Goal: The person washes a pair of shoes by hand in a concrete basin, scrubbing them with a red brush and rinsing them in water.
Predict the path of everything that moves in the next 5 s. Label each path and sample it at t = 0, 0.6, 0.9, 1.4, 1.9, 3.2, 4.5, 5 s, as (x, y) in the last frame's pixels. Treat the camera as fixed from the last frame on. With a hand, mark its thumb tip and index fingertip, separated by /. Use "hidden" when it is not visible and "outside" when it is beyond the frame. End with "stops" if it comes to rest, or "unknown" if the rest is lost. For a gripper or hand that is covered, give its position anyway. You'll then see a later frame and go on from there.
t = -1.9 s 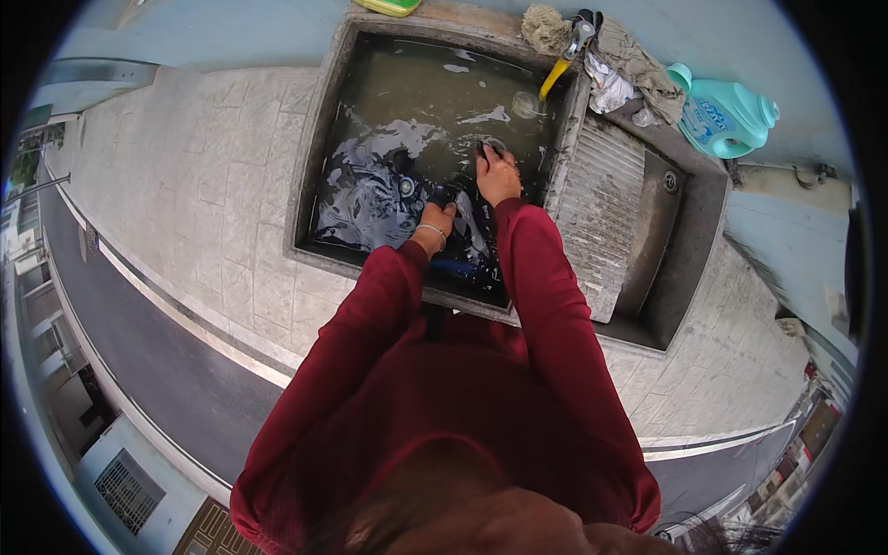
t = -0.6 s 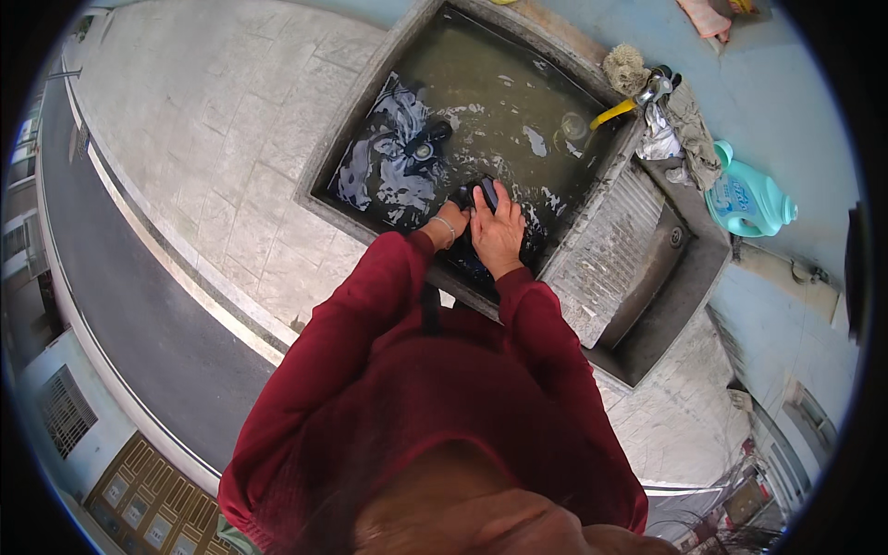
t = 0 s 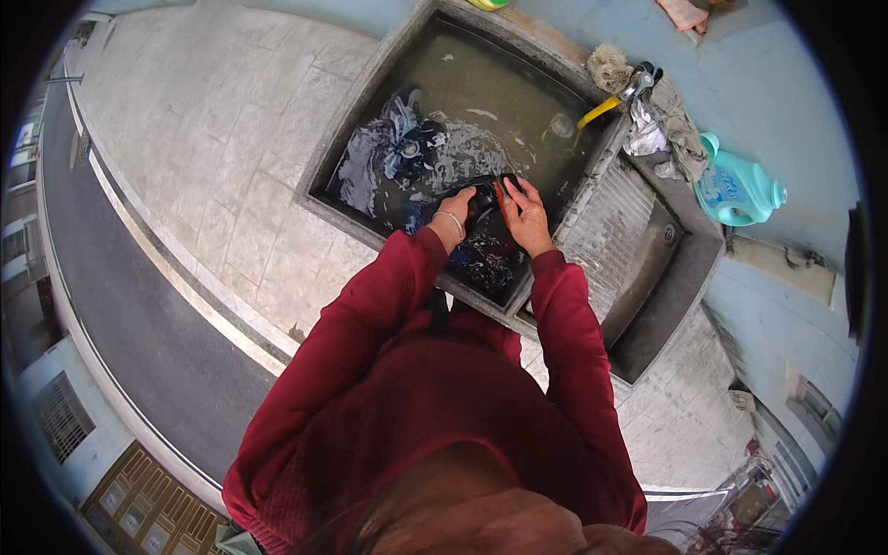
black and grey sneaker: (479, 211) (473, 219) (473, 207) (467, 201) (472, 208) (451, 196) (444, 203) (435, 207)
red scrubbing brush: (508, 198) (494, 206) (489, 158) (482, 172) (490, 158) (465, 158) (515, 185) (500, 178)
left hand: (470, 182)/(479, 194) (466, 203)/(466, 214) (464, 195)/(463, 203) (458, 190)/(460, 198) (465, 203)/(465, 215) (443, 179)/(446, 187) (449, 210)/(441, 226) (455, 213)/(445, 225)
right hand: (508, 198)/(508, 180) (483, 217)/(486, 196) (485, 164)/(491, 150) (474, 180)/(478, 163) (478, 169)/(483, 156) (459, 171)/(464, 154) (534, 176)/(511, 168) (515, 172)/(501, 158)

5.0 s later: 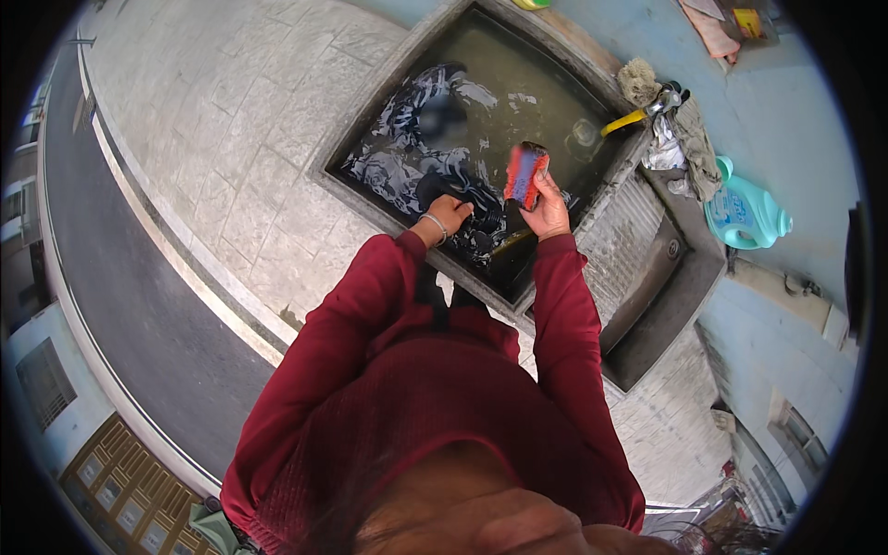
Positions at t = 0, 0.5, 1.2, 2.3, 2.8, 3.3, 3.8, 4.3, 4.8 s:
black and grey sneaker: (451, 197) (451, 202) (450, 205) (440, 210) (444, 212) (439, 212) (438, 206) (465, 171) (468, 177)
red scrubbing brush: (524, 175) (497, 177) (487, 193) (469, 221) (468, 213) (451, 211) (454, 209) (499, 191) (469, 172)
left hand: (471, 205)/(459, 216) (472, 193)/(465, 204) (468, 199)/(462, 209) (459, 211)/(454, 208) (456, 214)/(452, 210) (434, 191)/(443, 193) (427, 193)/(445, 196) (467, 192)/(474, 205) (452, 189)/(467, 201)
right hand: (540, 171)/(526, 155) (506, 186)/(505, 159) (486, 201)/(495, 188) (472, 222)/(470, 205) (465, 210)/(464, 195) (461, 208)/(458, 192) (450, 210)/(449, 194) (505, 184)/(503, 177) (464, 182)/(468, 166)

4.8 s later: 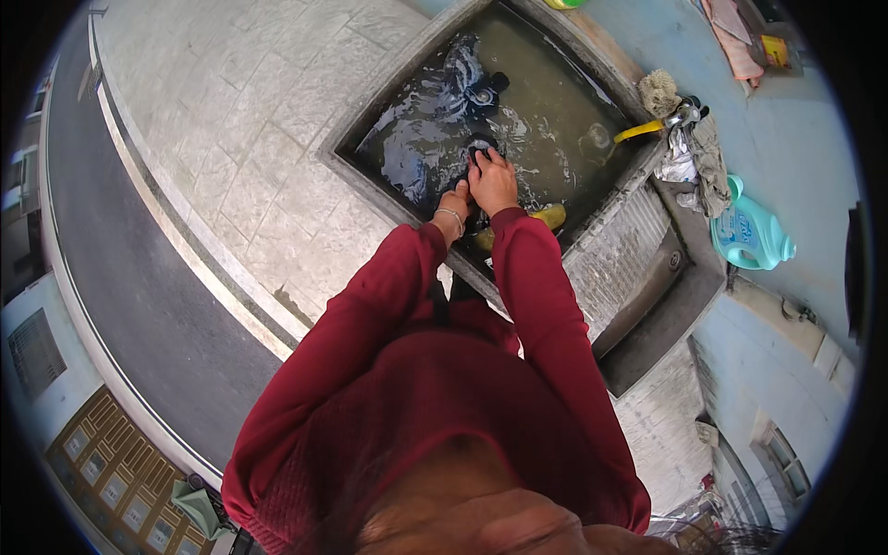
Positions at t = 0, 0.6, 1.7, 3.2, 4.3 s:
red scrubbing brush: (479, 164) (489, 179) (492, 185) (490, 187) (490, 195)
left hand: (460, 179)/(473, 193) (446, 166)/(470, 188) (474, 216)/(479, 200) (471, 196)/(477, 181) (485, 199)/(474, 204)
right hand: (474, 174)/(478, 158) (496, 174)/(491, 165) (497, 181)/(494, 170) (490, 199)/(492, 180) (497, 202)/(498, 183)

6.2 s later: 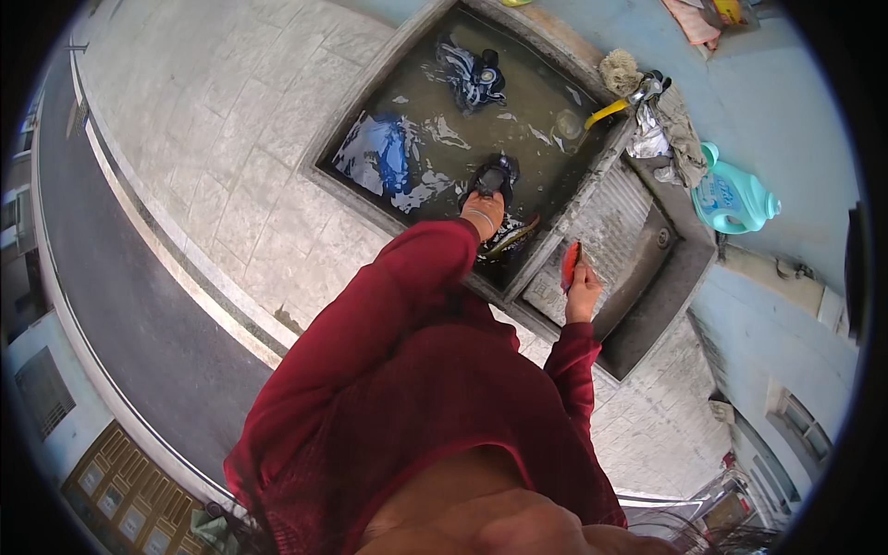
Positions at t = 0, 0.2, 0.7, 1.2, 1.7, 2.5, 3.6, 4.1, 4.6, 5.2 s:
black and grey sneaker: (491, 185) (481, 175) (505, 158) (464, 120) (481, 118) (481, 127) (459, 137) (446, 102) (343, 123) (345, 114)
red scrubbing brush: (570, 265) (574, 268) (576, 276) (574, 270) (587, 279) (585, 290) (590, 278) (590, 286) stops
left hand: (494, 211)/(497, 190) (493, 196)/(486, 185) (468, 134)/(478, 146) (465, 111)/(483, 108) (456, 121)/(480, 121) (461, 136)/(478, 134) (461, 120)/(487, 120) (403, 118)/(418, 114) (335, 141)/(335, 131) (333, 104)/(335, 104)
right hand: (581, 262)/(578, 253) (583, 266)/(580, 258) (585, 265)/(574, 265) (583, 266)/(578, 261) (583, 283)/(596, 275) (598, 271)/(608, 262) (573, 268)/(577, 258) (570, 236)/(570, 224) (560, 215)/(558, 205) (555, 72)/(541, 68)

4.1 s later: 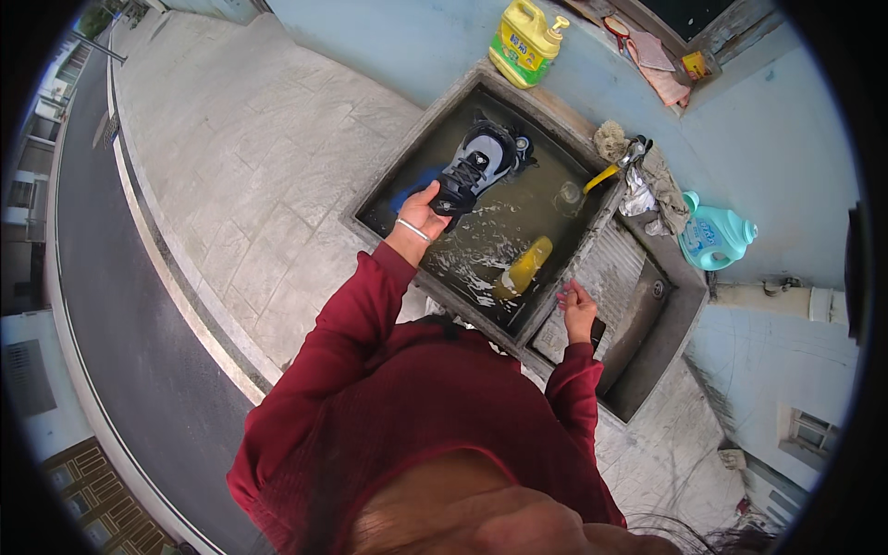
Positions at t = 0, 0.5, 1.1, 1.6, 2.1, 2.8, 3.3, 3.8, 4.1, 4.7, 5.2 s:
black and grey sneaker: (472, 169) (385, 180) (383, 174) (382, 172) (381, 169) (383, 175) (382, 182) (362, 177) (366, 189) (366, 182) (360, 177)
left hand: (436, 181)/(448, 179) (377, 194)/(378, 186) (374, 164)/(375, 164) (359, 164)/(369, 167) (358, 166)/(367, 170) (354, 164)/(374, 172) (374, 190)/(385, 182) (365, 191)/(370, 176) (345, 187)/(364, 176) (326, 192)/(351, 184) (350, 183)/(364, 182)
right hand: (572, 290)/(571, 280) (563, 271)/(560, 263) (557, 145)/(546, 142) (585, 33)/(559, 38) (579, 30)/(559, 36) (580, 28)/(560, 36) (582, 57)/(554, 56) (362, 175)/(357, 161) (383, 166)/(374, 147) (362, 208)/(374, 178) (348, 209)/(366, 177)

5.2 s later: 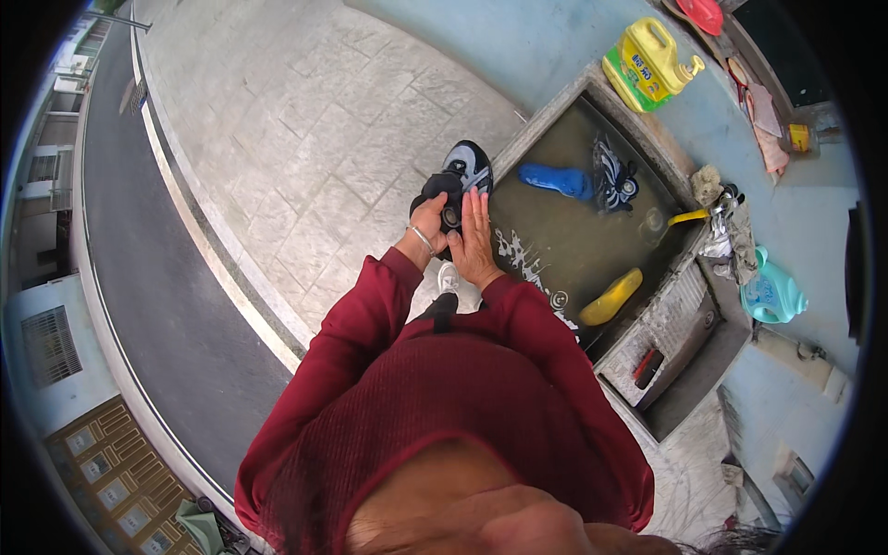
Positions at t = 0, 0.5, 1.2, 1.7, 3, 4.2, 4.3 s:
black and grey sneaker: (455, 187) (468, 191) (474, 205) (472, 194) (446, 193) (465, 198) (465, 197)
left hand: (444, 193)/(459, 193) (474, 214)/(477, 210) (495, 220)/(495, 207) (466, 211)/(474, 199) (437, 175)/(448, 180) (465, 205)/(463, 200) (462, 210)/(459, 200)
right hand: (449, 234)/(469, 196) (491, 179)/(492, 152) (484, 191)/(480, 170) (459, 252)/(483, 217) (440, 259)/(460, 226) (589, 288)/(614, 277) (632, 318)/(657, 314)

